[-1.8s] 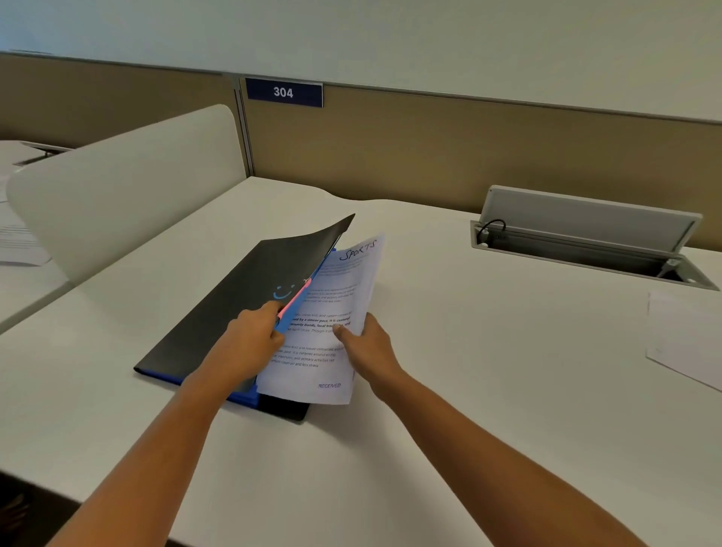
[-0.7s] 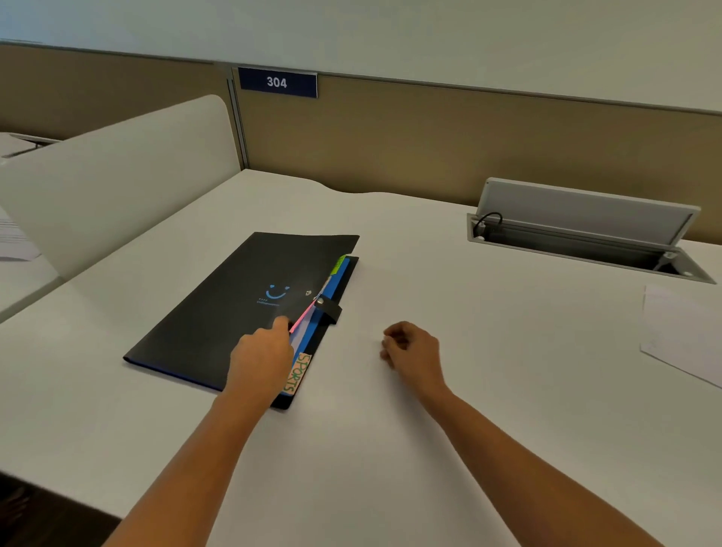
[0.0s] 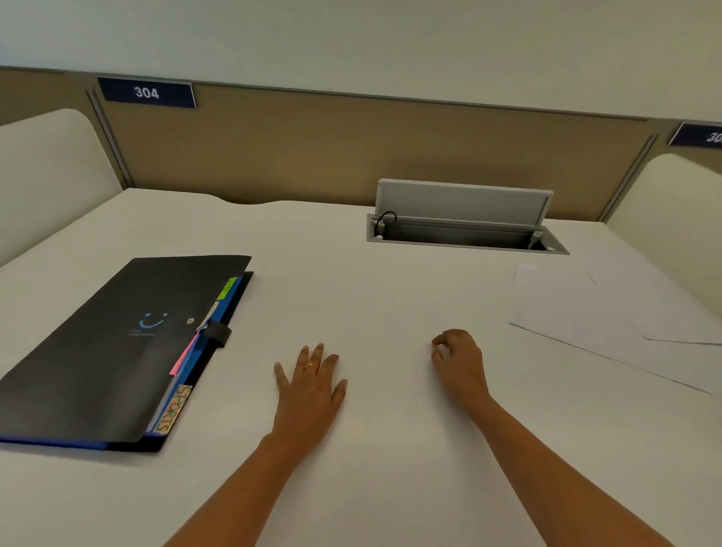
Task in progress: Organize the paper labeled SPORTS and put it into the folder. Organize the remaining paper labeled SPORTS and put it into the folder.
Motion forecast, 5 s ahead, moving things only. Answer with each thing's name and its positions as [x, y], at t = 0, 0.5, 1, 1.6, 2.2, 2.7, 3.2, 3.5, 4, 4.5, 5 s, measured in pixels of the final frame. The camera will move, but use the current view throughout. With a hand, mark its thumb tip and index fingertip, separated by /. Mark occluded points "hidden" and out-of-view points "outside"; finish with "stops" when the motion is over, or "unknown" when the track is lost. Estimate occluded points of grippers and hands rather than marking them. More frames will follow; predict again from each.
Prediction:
printed paper labeled SPORTS in the top corner: [598, 318] [582, 312] [506, 350] [527, 345] [480, 359] [410, 355] [386, 348] [368, 352] [361, 314] [407, 341] [400, 346]
printed paper with SPORTS heading: [649, 295] [649, 295] [649, 295] [668, 292] [572, 311] [501, 319] [492, 327] [465, 285] [458, 335] [486, 345] [472, 360]
left hand: [346, 375]/[334, 347] [373, 368]/[354, 340] [435, 364]/[404, 328] [444, 359]/[404, 327] [429, 364]/[397, 337] [372, 369]/[313, 336] [345, 373]/[304, 330] [326, 379]/[287, 331] [304, 292]/[328, 253] [434, 356]/[426, 339] [368, 373]/[355, 335]
right hand: [438, 347]/[435, 343] [496, 338]/[518, 323] [445, 332]/[432, 324] [581, 327]/[621, 319] [515, 385]/[519, 370] [467, 365]/[481, 342] [486, 364]/[473, 347] [517, 329]/[528, 321] [513, 374]/[528, 354] [529, 380]/[530, 359] [500, 389]/[495, 391]

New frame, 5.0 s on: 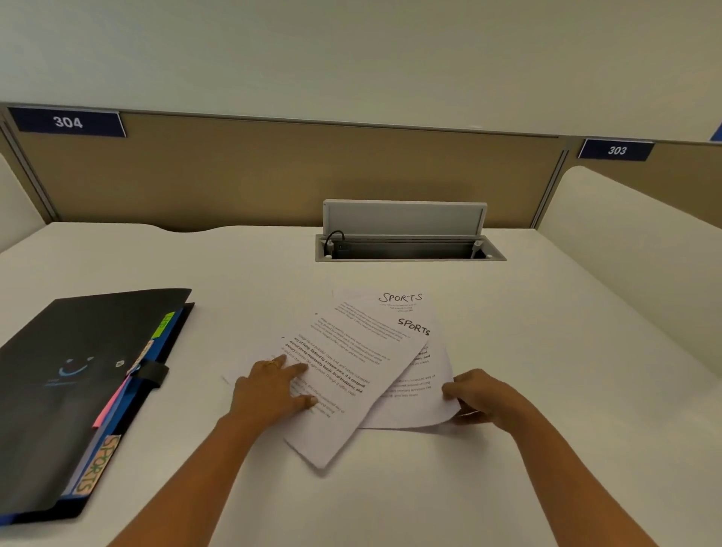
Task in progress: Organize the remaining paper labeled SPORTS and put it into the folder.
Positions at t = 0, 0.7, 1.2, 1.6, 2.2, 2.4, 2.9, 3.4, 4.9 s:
printed paper labeled SPORTS in the top corner: [341, 367] [344, 362] [350, 360] [350, 320] [357, 308] [355, 301] [349, 306] [303, 327] [250, 331]
printed paper with SPORTS heading: [415, 372] [423, 375] [407, 394] [361, 204] hidden hidden hidden hidden [168, 231]
left hand: [317, 397]/[304, 358] [341, 397]/[321, 363] [333, 380]/[298, 352] [299, 341]/[273, 328] [317, 328]/[316, 307] [315, 330]/[315, 307] [302, 360]/[303, 357] [176, 387]/[172, 400] [158, 396]/[160, 390]
right hand: [446, 397]/[441, 400] [418, 379]/[430, 381] [388, 361]/[390, 360] [394, 343]/[387, 332] [390, 334]/[393, 311] [387, 330]/[391, 308] [382, 344]/[378, 337] [340, 350]/[331, 345] [302, 347]/[295, 344]

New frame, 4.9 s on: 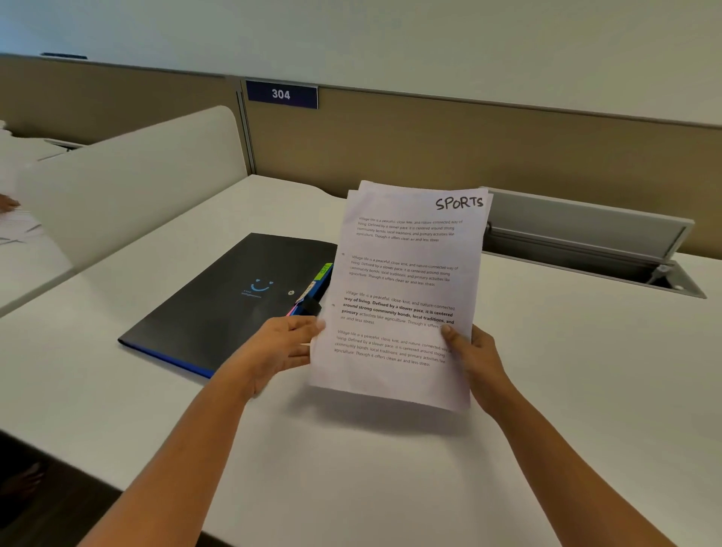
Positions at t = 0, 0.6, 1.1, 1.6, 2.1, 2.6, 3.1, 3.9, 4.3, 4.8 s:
printed paper labeled SPORTS in the top corner: [400, 295] [399, 306] [395, 314] [386, 315] [388, 326] [386, 339] [381, 333] [398, 336] [397, 342] [393, 343]
printed paper with SPORTS heading: [389, 187] [417, 411] [417, 408] [410, 403] [394, 409] [354, 436] [405, 439] [417, 434] [415, 442] [414, 444]
left hand: [324, 326]/[321, 323] [317, 340]/[325, 351] [318, 358]/[316, 347] [309, 362]/[307, 350] [322, 358]/[329, 359] [325, 342]/[335, 337] [317, 342]/[331, 335] [286, 315]/[285, 306] [282, 334]/[256, 307] [264, 321]/[252, 327]
right hand: [443, 324]/[435, 320] [439, 327]/[435, 324] [426, 343]/[428, 329] [424, 353]/[422, 329] [435, 335]/[426, 334] [442, 344]/[426, 349] [427, 360]/[419, 347] [439, 354]/[434, 343] stops

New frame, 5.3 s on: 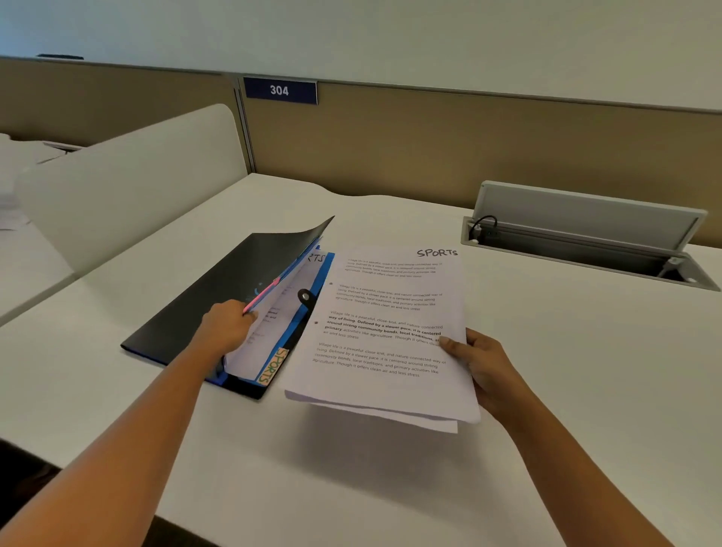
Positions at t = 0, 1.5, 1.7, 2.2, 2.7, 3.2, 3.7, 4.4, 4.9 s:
black folder with blue smiley face: [235, 305] [221, 306] [232, 310] [236, 317] [241, 320] [244, 319] [248, 321] [264, 321] [264, 321]
printed paper labeled SPORTS in the top corner: [387, 329] [286, 306] [284, 308] [290, 319] [296, 324] [297, 323] hidden hidden hidden
printed paper with SPORTS heading: [420, 423] [251, 380] [246, 379] [246, 391] hidden hidden hidden hidden hidden
left hand: [258, 309]/[248, 318] [263, 300]/[253, 298] [264, 302]/[259, 301] [281, 316]/[270, 312] [283, 331]/[274, 320] [283, 332]/[277, 322] [313, 344]/[289, 345] [330, 343]/[310, 301] [330, 348]/[308, 300]
right hand: [437, 341]/[430, 331] [307, 302]/[305, 297] [287, 298]/[290, 299] [319, 302]/[320, 295] [285, 352]/[289, 330] [289, 341]/[297, 318] [328, 320]/[336, 306] [338, 312]/[340, 285] [327, 325]/[327, 298]

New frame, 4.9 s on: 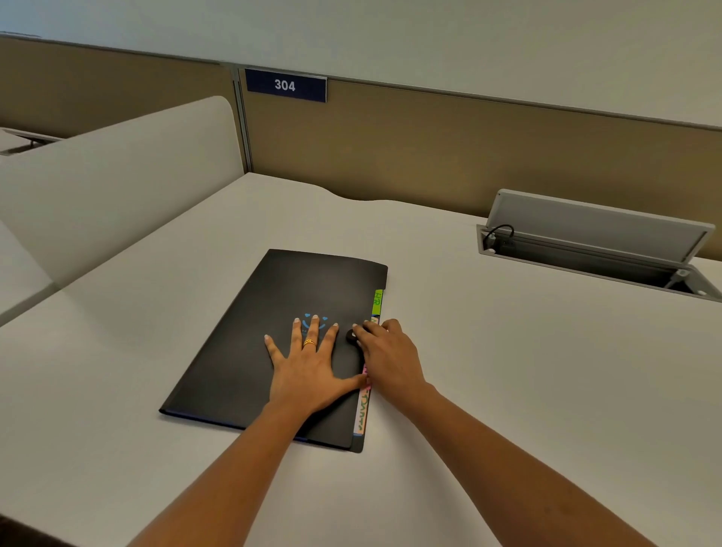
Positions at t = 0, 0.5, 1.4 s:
left hand: [373, 373]/[335, 315] [373, 373]/[335, 315] [345, 332]/[338, 305]

